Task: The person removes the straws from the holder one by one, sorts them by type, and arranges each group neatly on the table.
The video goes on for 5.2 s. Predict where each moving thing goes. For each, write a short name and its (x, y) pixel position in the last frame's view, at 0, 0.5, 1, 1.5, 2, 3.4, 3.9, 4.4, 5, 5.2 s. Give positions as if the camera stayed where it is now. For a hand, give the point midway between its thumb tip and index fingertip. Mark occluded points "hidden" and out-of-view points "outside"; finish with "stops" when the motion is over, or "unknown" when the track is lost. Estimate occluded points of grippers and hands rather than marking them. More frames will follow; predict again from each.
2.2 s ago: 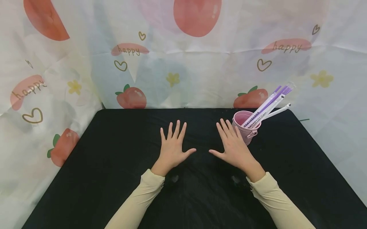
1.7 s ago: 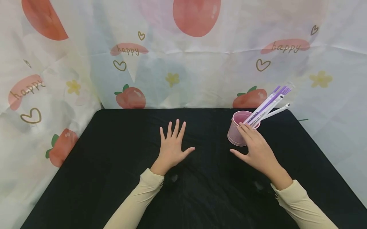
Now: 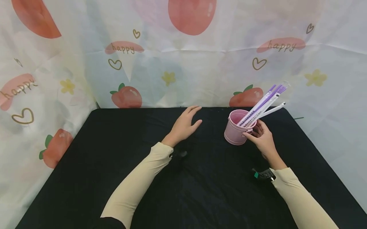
purple plastic straw: (257, 104) (257, 104) (257, 104) (257, 104) (257, 104) (253, 104) (246, 101) (241, 98) (235, 92) (233, 90)
left hand: (208, 114) (209, 114) (216, 109) (239, 101) (253, 105) (256, 109) (251, 105) (248, 103) (243, 95) (242, 91)

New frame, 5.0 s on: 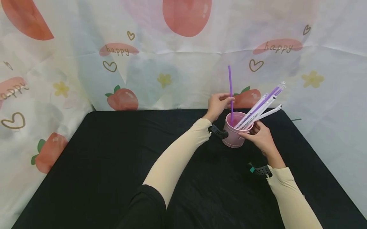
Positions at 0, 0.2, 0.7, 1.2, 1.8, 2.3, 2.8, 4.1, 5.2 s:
purple plastic straw: (231, 94) (229, 92) (223, 91) (216, 91) (204, 94) (205, 110) (192, 116) (152, 128) (138, 134)
left hand: (240, 97) (238, 93) (231, 90) (223, 88) (211, 89) (212, 104) (199, 110) (159, 121) (146, 128)

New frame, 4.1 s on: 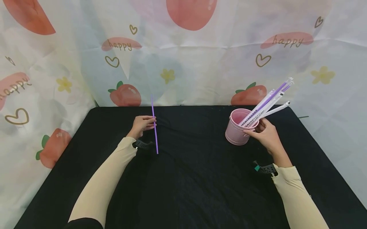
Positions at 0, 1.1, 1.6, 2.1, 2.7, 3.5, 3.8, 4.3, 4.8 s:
purple plastic straw: (155, 125) (140, 131) stops
left hand: (162, 118) (149, 125) (149, 125) (149, 126) (148, 125) (148, 116) (152, 113) (166, 110) (187, 107)

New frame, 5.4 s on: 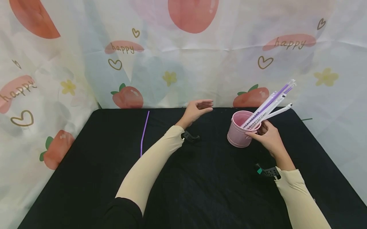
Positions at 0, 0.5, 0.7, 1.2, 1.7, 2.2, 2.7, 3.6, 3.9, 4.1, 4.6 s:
white paper-wrapped straw: (259, 109) (259, 109) (259, 109) (259, 109) (259, 109) (260, 110) (259, 109) (244, 102) (241, 96) (238, 92) (227, 78)
left hand: (218, 105) (241, 107) (247, 106) (258, 105) (264, 111) (264, 114) (262, 116) (250, 106) (249, 99) (247, 92) (237, 74)

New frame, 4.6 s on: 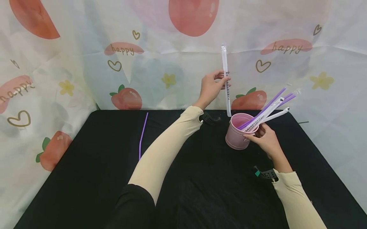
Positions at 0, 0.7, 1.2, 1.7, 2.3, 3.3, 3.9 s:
white paper-wrapped straw: (227, 81) (197, 105) (178, 117) (155, 121) (138, 126) (150, 130) (161, 132)
left hand: (236, 77) (207, 99) (187, 110) (165, 114) (147, 118) (159, 122) (169, 125)

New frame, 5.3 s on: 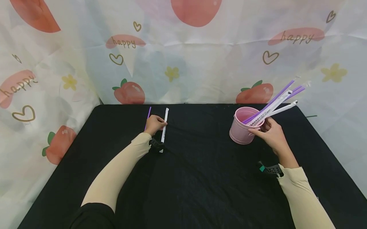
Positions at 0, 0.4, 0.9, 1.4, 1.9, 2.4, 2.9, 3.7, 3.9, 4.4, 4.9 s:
left hand: (173, 123) (173, 123) (170, 121) (173, 111) (187, 100) (220, 98) (250, 102) (265, 114) (266, 116) (264, 118) (262, 116)

